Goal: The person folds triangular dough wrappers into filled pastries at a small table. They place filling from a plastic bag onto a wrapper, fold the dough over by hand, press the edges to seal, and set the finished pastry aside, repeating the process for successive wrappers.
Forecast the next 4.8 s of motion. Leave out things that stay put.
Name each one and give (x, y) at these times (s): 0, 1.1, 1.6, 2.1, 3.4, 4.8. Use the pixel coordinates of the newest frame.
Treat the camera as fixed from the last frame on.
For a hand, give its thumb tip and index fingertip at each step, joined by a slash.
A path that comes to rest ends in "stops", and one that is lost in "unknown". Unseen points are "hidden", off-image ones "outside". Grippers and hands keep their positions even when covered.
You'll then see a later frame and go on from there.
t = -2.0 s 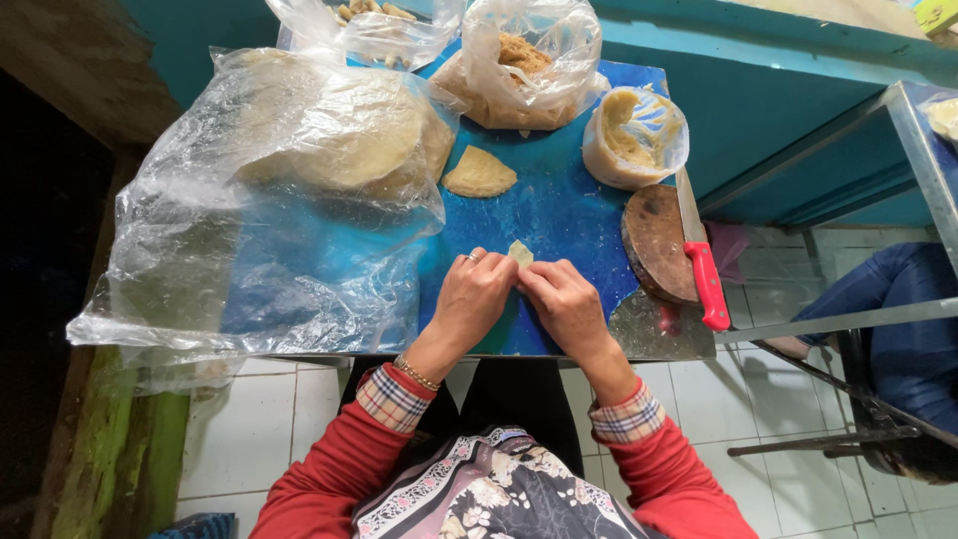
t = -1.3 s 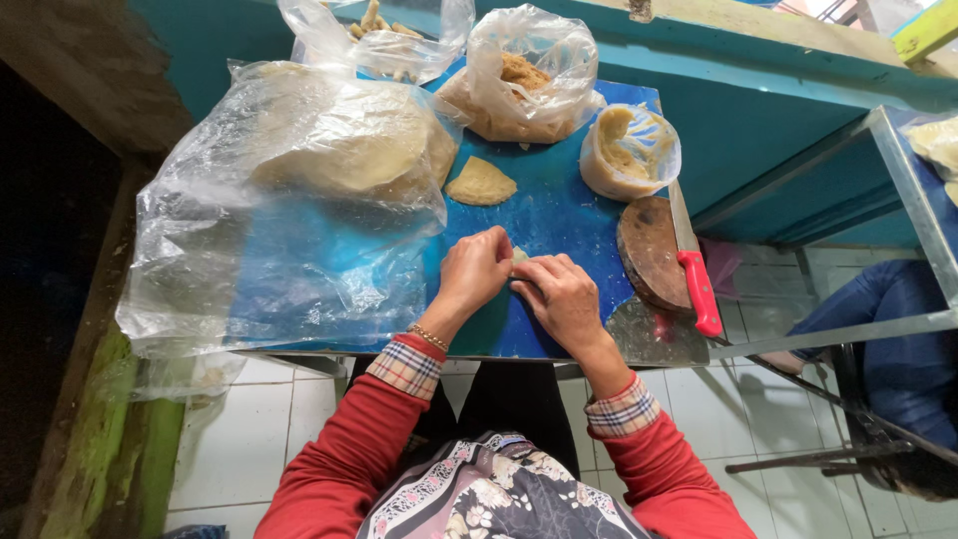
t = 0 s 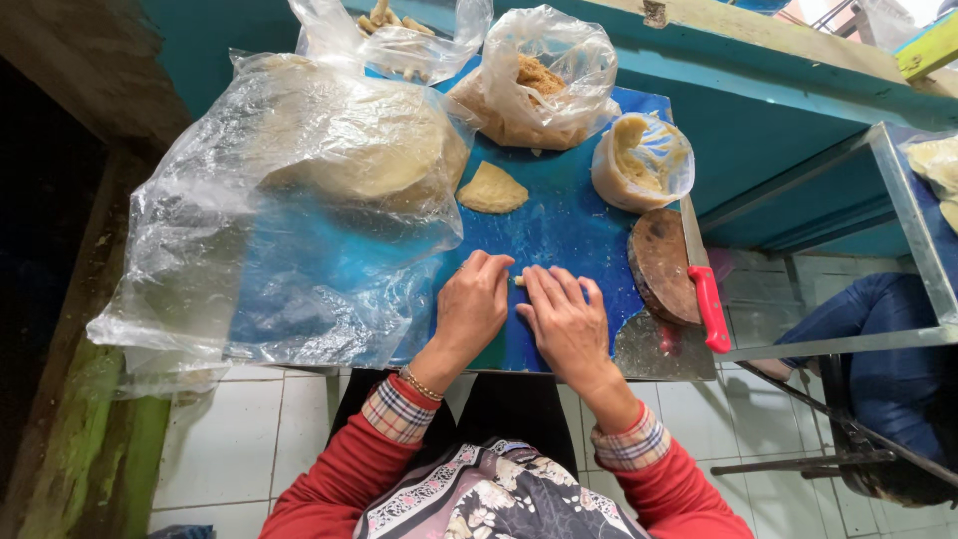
triangular dough wrapper: hidden hidden (512, 161) (489, 173) (514, 258) (515, 286)
left hand: (505, 271)/(510, 263) (509, 295)/(521, 281) (497, 250)/(505, 232) (500, 239)/(498, 202) (509, 267)/(513, 265) (516, 303)/(513, 298)
right hand: (522, 309)/(529, 272) (501, 201)/(504, 192) (527, 149)/(520, 150) (490, 186)/(486, 171) (524, 273)/(527, 263) (524, 307)/(529, 295)

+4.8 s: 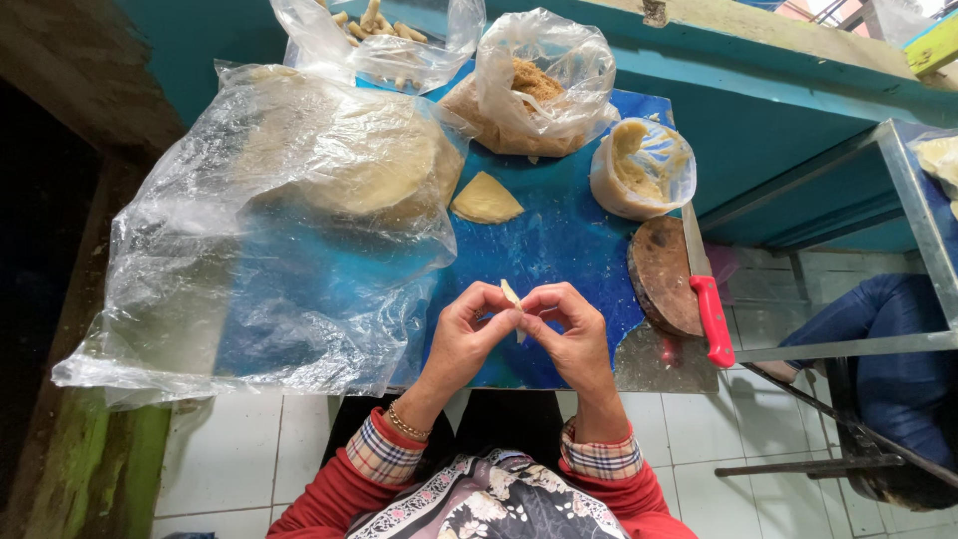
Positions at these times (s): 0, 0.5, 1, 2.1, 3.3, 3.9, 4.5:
left hand: (513, 315)/(511, 309) (509, 307)/(510, 309) (520, 313)/(510, 303) (492, 292)/(497, 290) (501, 299)/(503, 292) (504, 300)/(510, 298) (508, 303)/(516, 296)
right hand: (522, 318)/(527, 305) (532, 315)/(529, 298) (523, 311)/(523, 299) (545, 281)/(544, 264) (512, 304)/(516, 293) (520, 317)/(524, 301) (525, 311)/(531, 299)

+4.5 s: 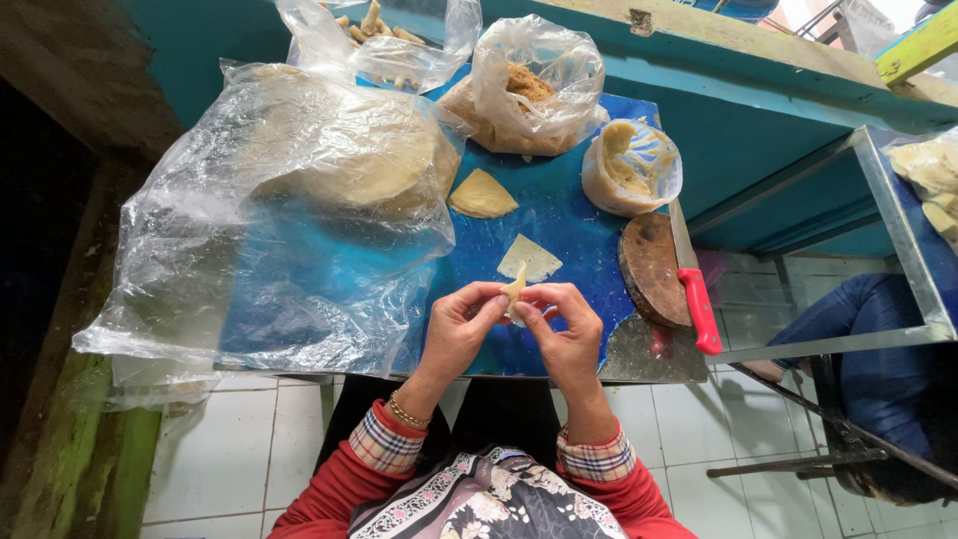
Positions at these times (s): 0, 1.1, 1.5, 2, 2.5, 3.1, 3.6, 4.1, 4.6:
triangular dough wrapper: hidden hidden hidden hidden (531, 318) (517, 294) (520, 304) (572, 282) (542, 267)
triangular dough wrapper: (515, 290) (509, 296) (516, 307) (517, 313) (510, 297) hidden hidden (470, 306) (468, 302)
left hand: (503, 298)/(512, 291) (516, 303)/(513, 297) (516, 305)/(518, 301) (514, 306)/(518, 300) (515, 304)/(517, 295) (493, 293)/(471, 269) (504, 294)/(502, 291) (459, 293)/(462, 293) (457, 294)/(461, 292)
right hand: (520, 305)/(526, 293) (524, 307)/(524, 297) (526, 305)/(524, 296) (528, 304)/(526, 298) (564, 289)/(540, 284) (535, 304)/(533, 287) (550, 303)/(531, 286) (594, 268)/(587, 262) (527, 291)/(527, 282)

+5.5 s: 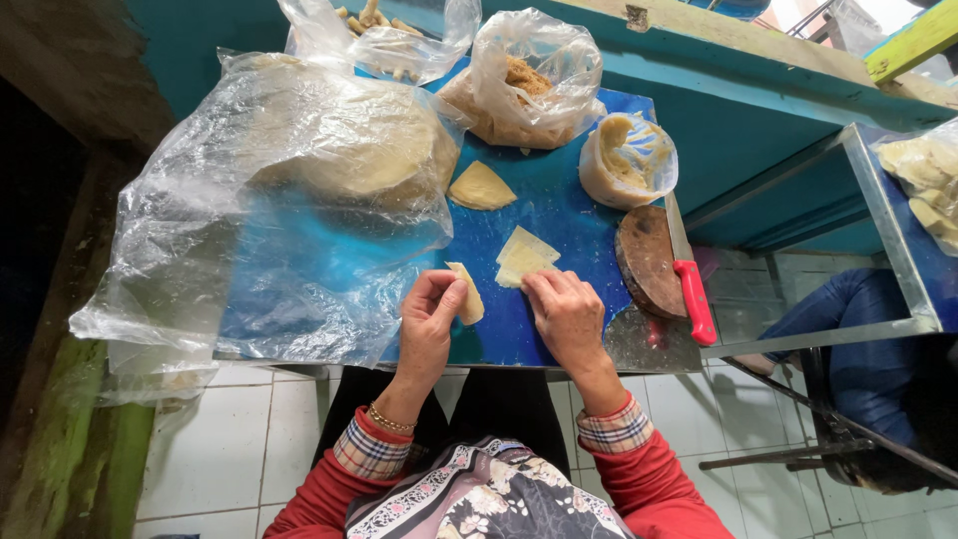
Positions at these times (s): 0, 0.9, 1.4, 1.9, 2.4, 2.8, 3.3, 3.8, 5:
triangular dough wrapper: (469, 295) (546, 342) (535, 316) (529, 293) stops
left hand: (460, 285)/(463, 285) (522, 322)/(521, 290) (514, 316)/(509, 310) (504, 290)/(497, 273) (486, 286)/(492, 281) (494, 286)/(501, 270) (497, 290)/(503, 283) (504, 289)/(503, 287) (503, 296)/(509, 284)
right hand: (522, 288)/(526, 280) (552, 334)/(546, 330) (543, 310)/(537, 300) (541, 280)/(547, 265) (563, 280)/(555, 265) (619, 203)/(631, 162) (624, 187)/(631, 170) (557, 288)/(514, 268) (623, 197)/(617, 176)

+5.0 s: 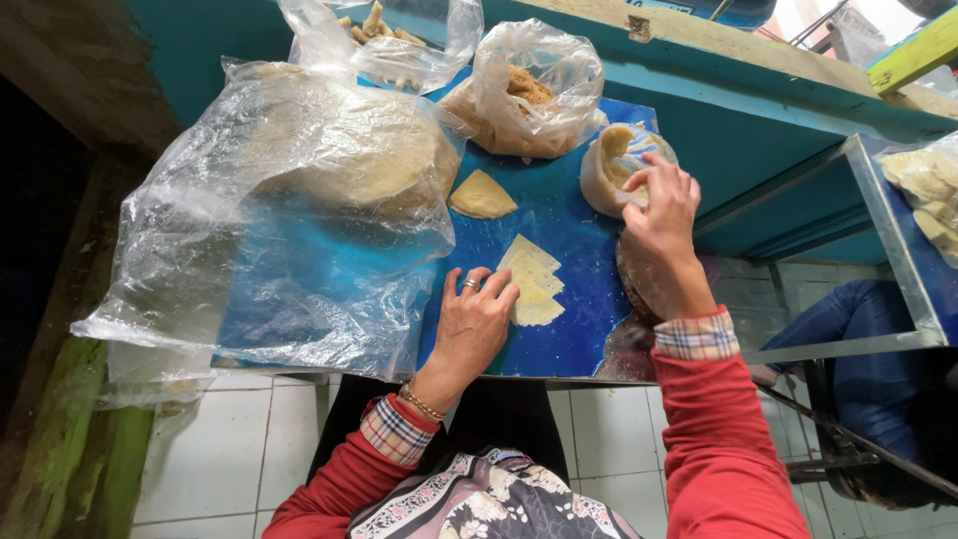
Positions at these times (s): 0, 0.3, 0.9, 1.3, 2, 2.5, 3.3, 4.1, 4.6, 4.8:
small spoon: hidden hidden hidden hidden hidden hidden (548, 102) (567, 124) (540, 290) (542, 289)
right hand: (625, 206)/(619, 185) (555, 290)/(527, 260) (559, 276)/(514, 254) (577, 247)/(541, 217) (622, 209)/(627, 171) (524, 116)/(529, 109) (567, 87)/(566, 92) (590, 121)/(582, 127) (563, 287)/(561, 282) (563, 289)/(561, 282)

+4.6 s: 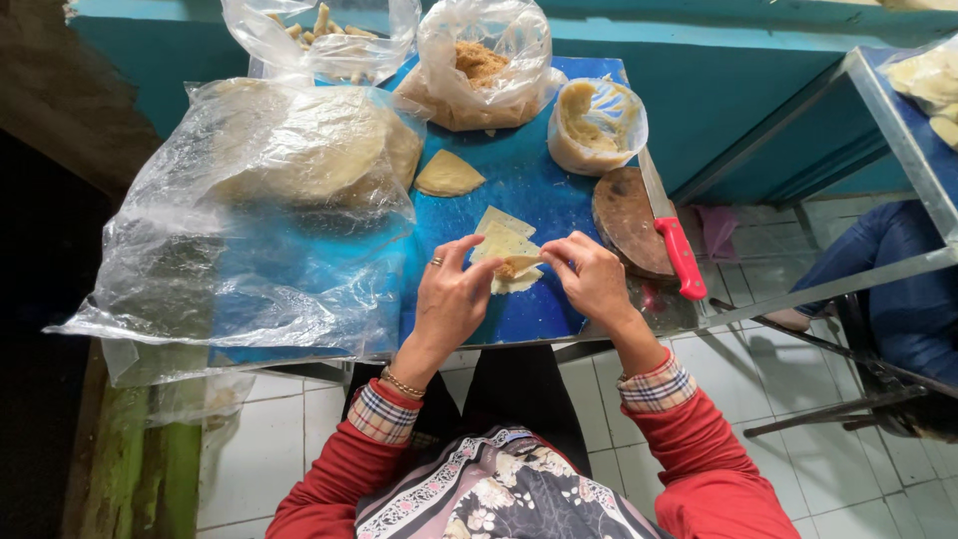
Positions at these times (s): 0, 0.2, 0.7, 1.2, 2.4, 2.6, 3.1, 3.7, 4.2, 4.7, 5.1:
triangular dough wrapper: (515, 279) (515, 279) (515, 279) (515, 279) (505, 277) (504, 277) (504, 275) (503, 281) (499, 292) stops
small spoon: (525, 262) (526, 260) (533, 256) (515, 72) hidden hidden hidden hidden hidden hidden hidden
left hand: (487, 277)/(499, 261) (493, 284)/(504, 268) (488, 288)/(498, 268) (485, 288)/(478, 279) (490, 281)/(480, 275) (502, 286)/(493, 274) (501, 296)/(500, 290) (482, 303)/(491, 298) (493, 293)/(487, 289) (492, 312)/(490, 304) (495, 296)/(487, 296)
right hand: (547, 255)/(546, 251) (546, 257)/(544, 251) (561, 249)/(559, 245) (534, 59)/(542, 60) (518, 284)/(526, 272) (510, 294)/(517, 276) (511, 294)/(515, 276) (512, 304)/(509, 296) (508, 298)/(510, 293) (501, 299)/(506, 293) (501, 308)/(505, 296)

